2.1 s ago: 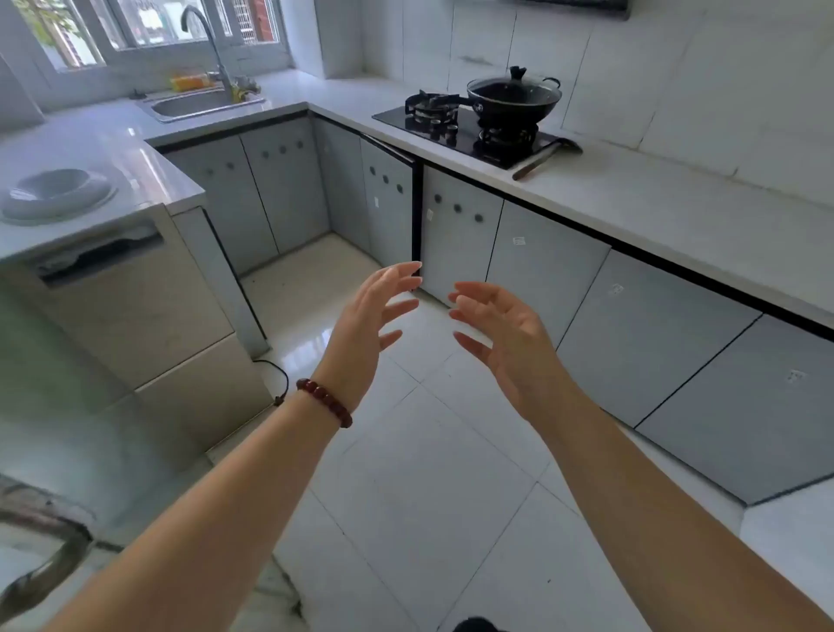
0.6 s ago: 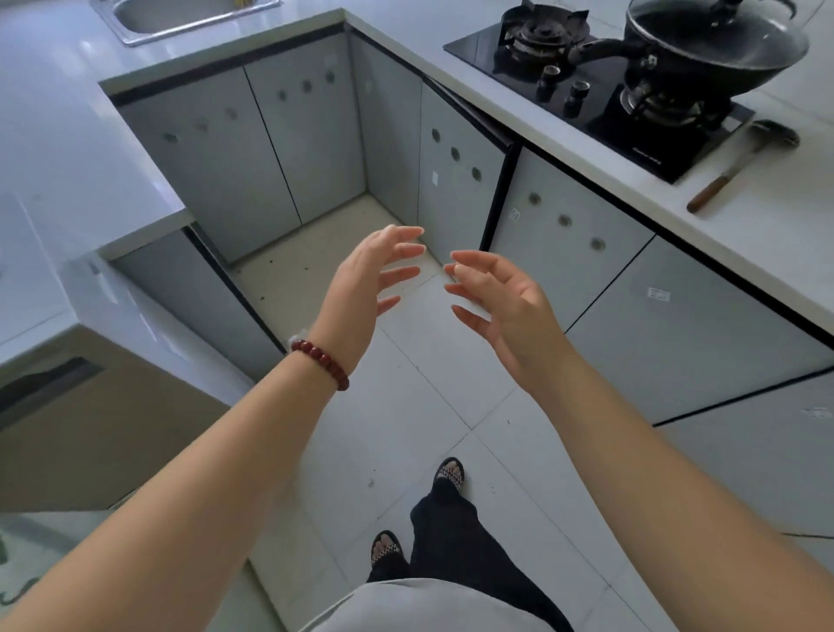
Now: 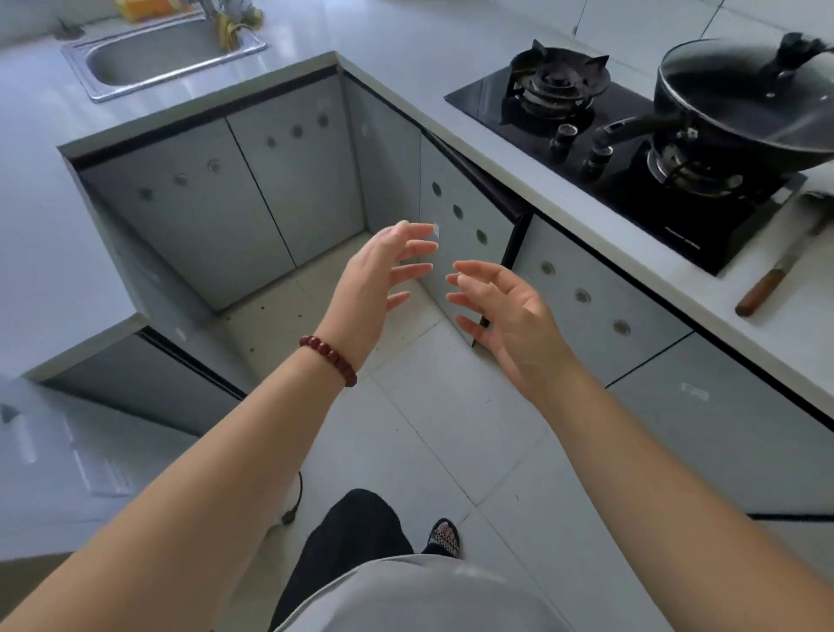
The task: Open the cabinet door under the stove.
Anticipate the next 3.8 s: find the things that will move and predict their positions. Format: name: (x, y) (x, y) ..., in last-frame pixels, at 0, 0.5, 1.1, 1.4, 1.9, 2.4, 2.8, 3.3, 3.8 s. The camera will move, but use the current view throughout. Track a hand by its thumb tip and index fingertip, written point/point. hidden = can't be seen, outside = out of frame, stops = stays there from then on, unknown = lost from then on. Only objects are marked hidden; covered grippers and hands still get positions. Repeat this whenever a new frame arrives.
grey cabinet door with three vents: (463, 241) (463, 241) (463, 241) (463, 241) (463, 241) (454, 218) (454, 225) (448, 227) (438, 229)
left hand: (409, 223)/(444, 231) (422, 78)/(450, 101) (506, 54)/(523, 75) (533, 64)/(544, 88) (534, 86)/(539, 107) (491, 182)/(511, 183) (495, 202)/(514, 203) (489, 213)/(512, 207) (460, 222)/(490, 204)
right hand: (459, 279)/(454, 267) (456, 139)/(457, 131) (524, 114)/(526, 108) (539, 122)/(542, 115) (536, 124)/(538, 122) (508, 187)/(522, 185) (509, 205)/(535, 208) (506, 218)/(527, 212) (483, 239)/(500, 228)

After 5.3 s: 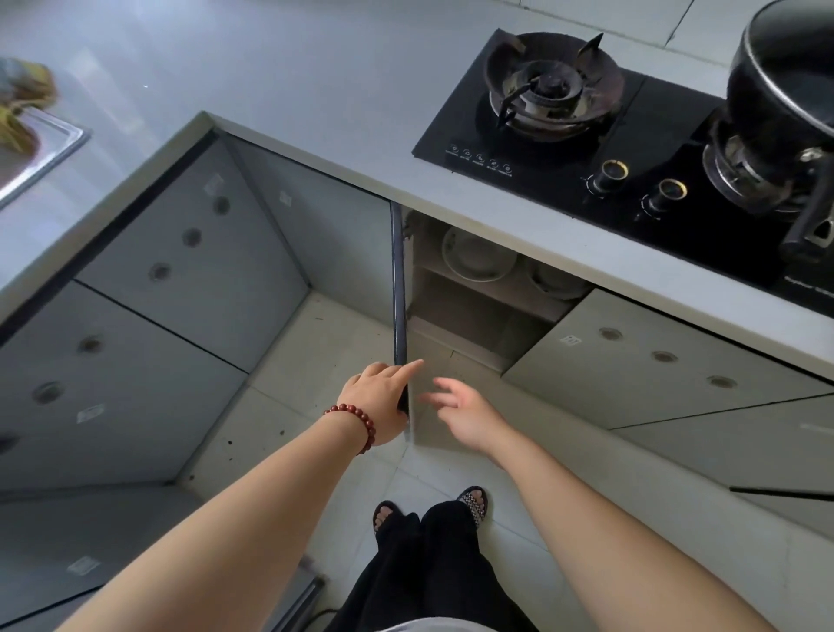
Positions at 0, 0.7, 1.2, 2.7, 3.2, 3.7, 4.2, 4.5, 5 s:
grey cabinet door with three vents: (400, 313) (392, 319) (385, 323) (381, 317) (360, 322) stops
left hand: (400, 406)/(420, 355) (377, 406)/(397, 353) (356, 405)/(377, 358) (396, 377)/(405, 328) (552, 339)/(546, 294) (591, 328)/(586, 295) (593, 314)/(589, 293) (589, 310)/(587, 285) (580, 330)/(594, 295)
right hand: (445, 414)/(435, 381) (419, 393)/(431, 364) (424, 397)/(434, 368) (481, 377)/(487, 347) (598, 350)/(597, 329) (614, 348)/(620, 333) (601, 345)/(613, 338) (604, 339)/(616, 332) (605, 349)/(620, 342)

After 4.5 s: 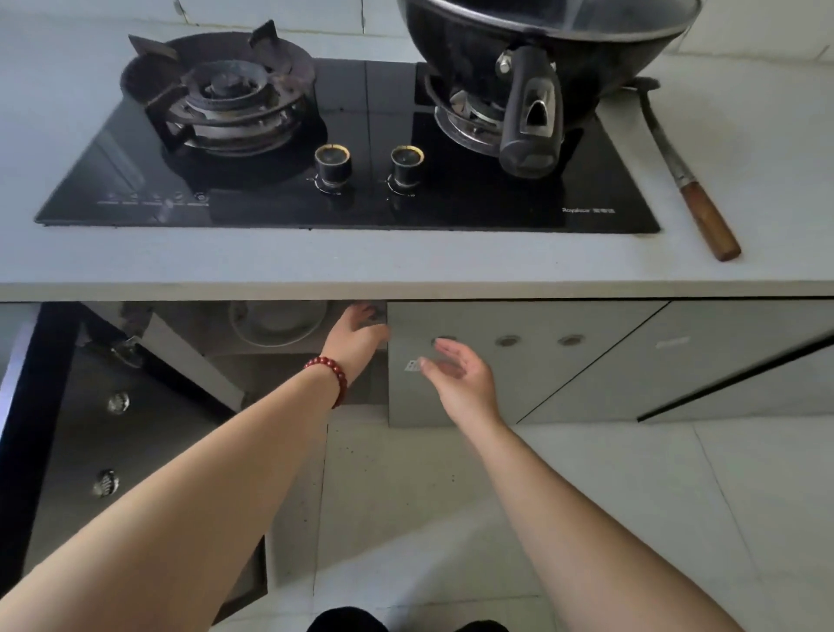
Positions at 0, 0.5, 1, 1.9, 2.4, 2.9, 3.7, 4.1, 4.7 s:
grey cabinet door with three vents and sticker: (508, 358) (506, 366) (507, 381) (521, 410) (543, 423) (568, 431) (590, 434) (588, 435) (586, 411)
left hand: (388, 332)/(377, 301) (386, 364)/(389, 310) (378, 421)/(394, 357) (425, 552)/(443, 472) outside/(521, 551) outside outside/(779, 631) outside/(732, 598) (511, 532)/(519, 435)
right hand: (420, 359)/(432, 342) (424, 373)/(439, 355) (455, 422)/(474, 397) (570, 533)/(586, 490) (648, 596)/(660, 546) outside/(812, 625) outside outside/(814, 603) (570, 490)/(583, 439)

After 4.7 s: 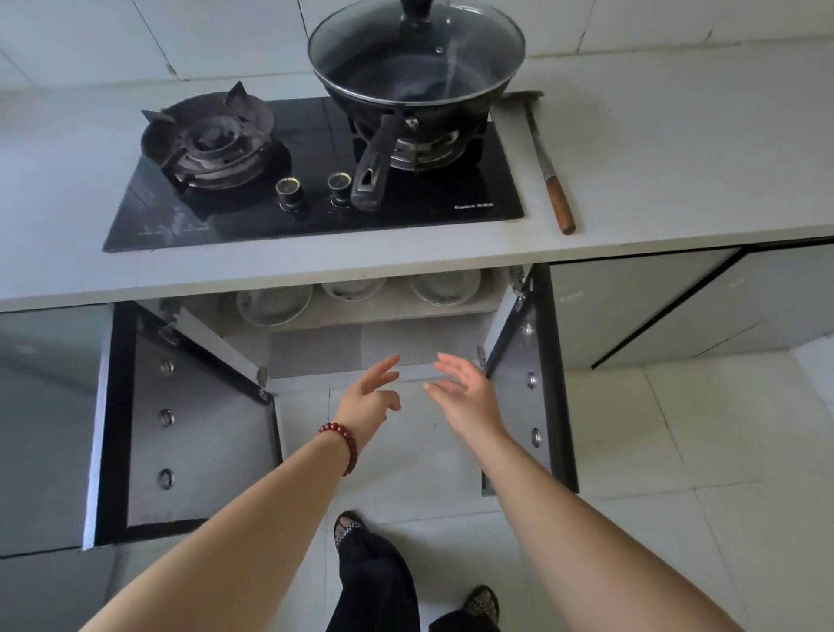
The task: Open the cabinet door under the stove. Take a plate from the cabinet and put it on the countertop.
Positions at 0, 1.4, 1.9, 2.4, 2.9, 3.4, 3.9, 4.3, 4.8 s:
round white plate with pink flowers: (274, 302) (274, 302) (274, 302) (276, 302) (279, 305) (281, 309) (283, 325) (275, 354) (240, 359)
left hand: (392, 405)/(402, 356) (265, 329)/(260, 312) (256, 320)/(253, 310) (242, 310)/(254, 306) (235, 306)/(250, 306) (229, 302)/(247, 306) (220, 320)/(243, 316) (200, 353)/(223, 354) (128, 371)/(159, 366)
right hand: (425, 382)/(436, 355) (297, 319)/(300, 308) (301, 312)/(306, 298) (301, 301)/(305, 286) (305, 294)/(313, 278) (303, 294)/(307, 282) (305, 310)/(312, 295) (300, 343)/(316, 318) (277, 343)/(291, 304)

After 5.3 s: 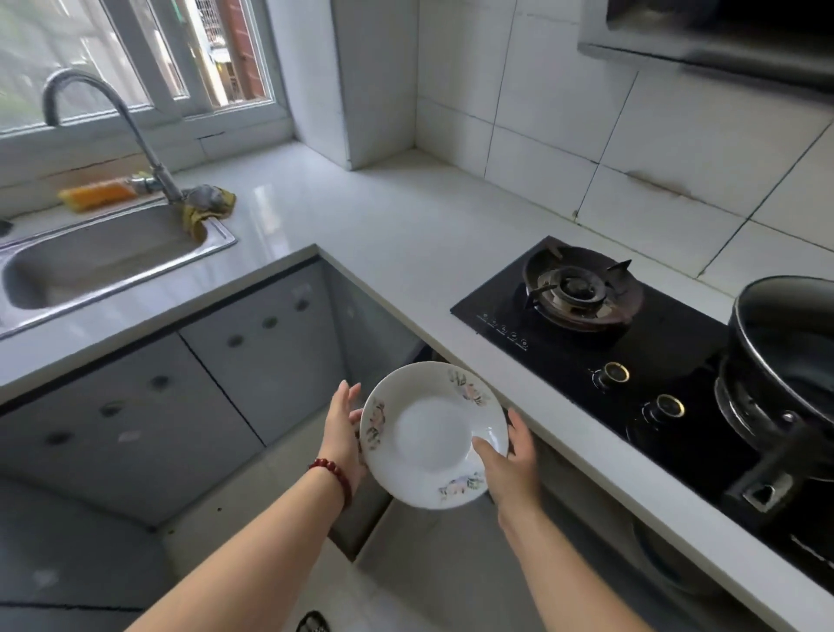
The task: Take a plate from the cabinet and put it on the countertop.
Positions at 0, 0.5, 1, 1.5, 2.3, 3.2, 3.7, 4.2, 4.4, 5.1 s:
round white plate with pink flowers: (434, 435) (290, 354) (116, 311) outside outside outside outside outside stops
left hand: (346, 382)/(365, 383) (190, 298)/(221, 305) outside/(21, 275) outside outside outside outside outside outside outside
right hand: (474, 445)/(503, 408) (320, 357)/(358, 328) (146, 301)/(186, 275) (16, 282)/(42, 257) outside outside outside outside outside outside

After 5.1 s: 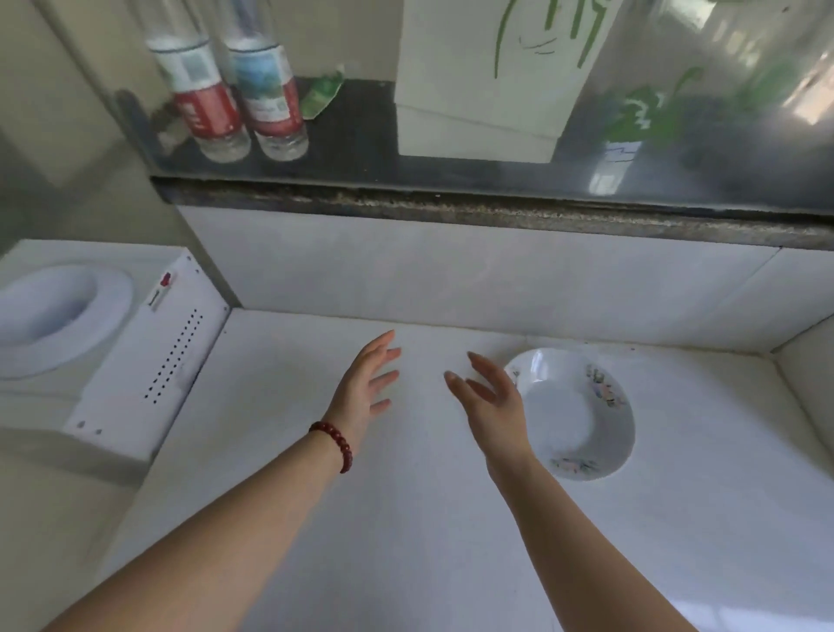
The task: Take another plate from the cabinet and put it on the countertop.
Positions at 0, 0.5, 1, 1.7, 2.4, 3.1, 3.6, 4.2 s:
left hand: (380, 345)/(395, 332) (36, 431)/(73, 405) outside outside unknown
right hand: (449, 369)/(468, 348) (119, 437)/(151, 401) outside outside unknown

